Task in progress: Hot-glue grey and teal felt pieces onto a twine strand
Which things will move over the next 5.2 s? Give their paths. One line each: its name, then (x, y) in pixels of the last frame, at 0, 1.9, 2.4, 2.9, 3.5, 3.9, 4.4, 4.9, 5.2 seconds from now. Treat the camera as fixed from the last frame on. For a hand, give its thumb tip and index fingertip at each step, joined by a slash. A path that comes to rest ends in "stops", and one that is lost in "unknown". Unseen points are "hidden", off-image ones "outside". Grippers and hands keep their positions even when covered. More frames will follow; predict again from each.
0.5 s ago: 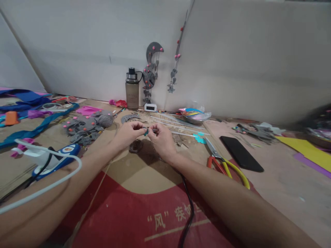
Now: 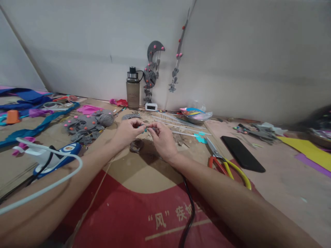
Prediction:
small teal and grey felt piece: (146, 129) (136, 121) (122, 117) (125, 113) (133, 113) (131, 114) (134, 116) stops
blue hot glue gun: hidden (169, 131) (169, 131) (169, 131) (161, 131) (165, 111) (155, 115) stops
left hand: (146, 126)/(145, 128) (135, 121)/(136, 122) (123, 112)/(119, 115) (124, 109)/(121, 110) (132, 110)/(129, 111) (130, 111)/(127, 113) (134, 113)/(131, 116) stops
right hand: (149, 128)/(148, 128) (147, 127)/(144, 131) (151, 112)/(145, 121) (150, 130)/(151, 133) (163, 137)/(166, 138) (159, 121)/(159, 115) (152, 126)/(151, 119) stops

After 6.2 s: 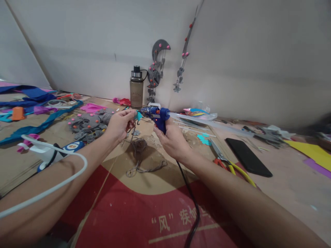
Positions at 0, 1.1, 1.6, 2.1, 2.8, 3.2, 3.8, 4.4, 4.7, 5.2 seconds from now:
small teal and grey felt piece: (139, 116) (139, 116) (137, 115) (142, 117) (147, 122) (147, 123) (148, 123) stops
blue hot glue gun: (159, 115) (159, 115) (160, 115) (164, 128) hidden hidden hidden hidden hidden hidden
left hand: (139, 112)/(135, 115) (139, 112)/(135, 115) (136, 112)/(132, 114) (140, 118)/(139, 118) (144, 121)/(146, 120) (146, 121)/(147, 122) (148, 121)/(148, 120) (151, 121)/(149, 121) stops
right hand: (156, 127)/(154, 118) (156, 127)/(154, 118) (155, 127)/(155, 118) (163, 131)/(166, 136) (147, 124)/(155, 123) (145, 125)/(151, 126) (152, 122)/(152, 124) (152, 121)/(151, 126) stops

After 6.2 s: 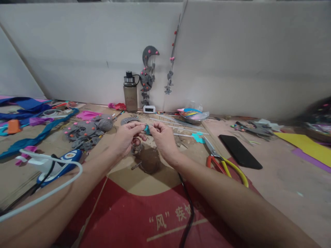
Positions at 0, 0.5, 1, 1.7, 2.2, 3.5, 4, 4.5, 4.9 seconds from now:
small teal and grey felt piece: (146, 129) (146, 132) (145, 132) (146, 132) (143, 130) (132, 122) (121, 118) (118, 113) (124, 116)
blue hot glue gun: hidden hidden (160, 128) (160, 128) (160, 128) (160, 128) (160, 128) (160, 128) (155, 134)
left hand: (147, 126)/(147, 127) (146, 128)/(145, 130) (143, 131)/(143, 133) (146, 129)/(146, 130) (143, 128)/(143, 129) (132, 119)/(129, 121) (120, 116)/(117, 116) (116, 111)/(112, 115) (123, 114)/(120, 115)
right hand: (149, 126)/(149, 129) (148, 129)/(148, 132) (145, 130)/(146, 134) (147, 129)/(148, 134) (146, 129)/(145, 132) (145, 127)/(143, 130) (130, 163)/(130, 170) unknown

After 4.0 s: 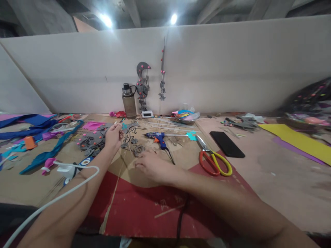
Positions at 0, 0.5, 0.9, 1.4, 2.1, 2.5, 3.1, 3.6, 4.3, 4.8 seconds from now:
small teal and grey felt piece: (125, 127) (122, 123) (128, 125) (129, 126) stops
blue hot glue gun: (158, 138) (158, 138) (155, 137) (150, 122) (146, 128) stops
left hand: (123, 125)/(121, 126) (121, 122)/(117, 125) (127, 123)/(124, 125) (128, 124)/(126, 126) (130, 124)/(129, 126) stops

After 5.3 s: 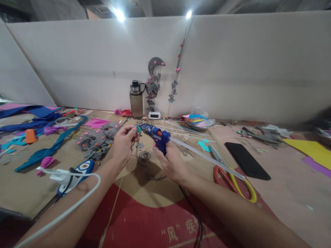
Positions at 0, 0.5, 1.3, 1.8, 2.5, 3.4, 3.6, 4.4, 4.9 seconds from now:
small teal and grey felt piece: (139, 129) (138, 129) (139, 128) (140, 130) (146, 133) (146, 134) (147, 134) (150, 138) (150, 140)
blue hot glue gun: (158, 136) (158, 136) (162, 133) (165, 138) (171, 142) hidden hidden hidden hidden
left hand: (138, 128)/(135, 129) (138, 128)/(135, 129) (138, 128)/(135, 129) (139, 128)/(137, 130) (144, 132)/(143, 132) (147, 132)/(144, 133) (148, 133)/(145, 133) (149, 135)/(148, 137) (151, 138)/(149, 139)
right hand: (156, 146)/(154, 145) (156, 147)/(154, 143) (158, 143)/(158, 141) (164, 142)/(165, 145) (147, 138)/(155, 133) (150, 135)/(151, 138) (151, 134)/(151, 137) (153, 134)/(153, 136) (151, 138)/(154, 139)

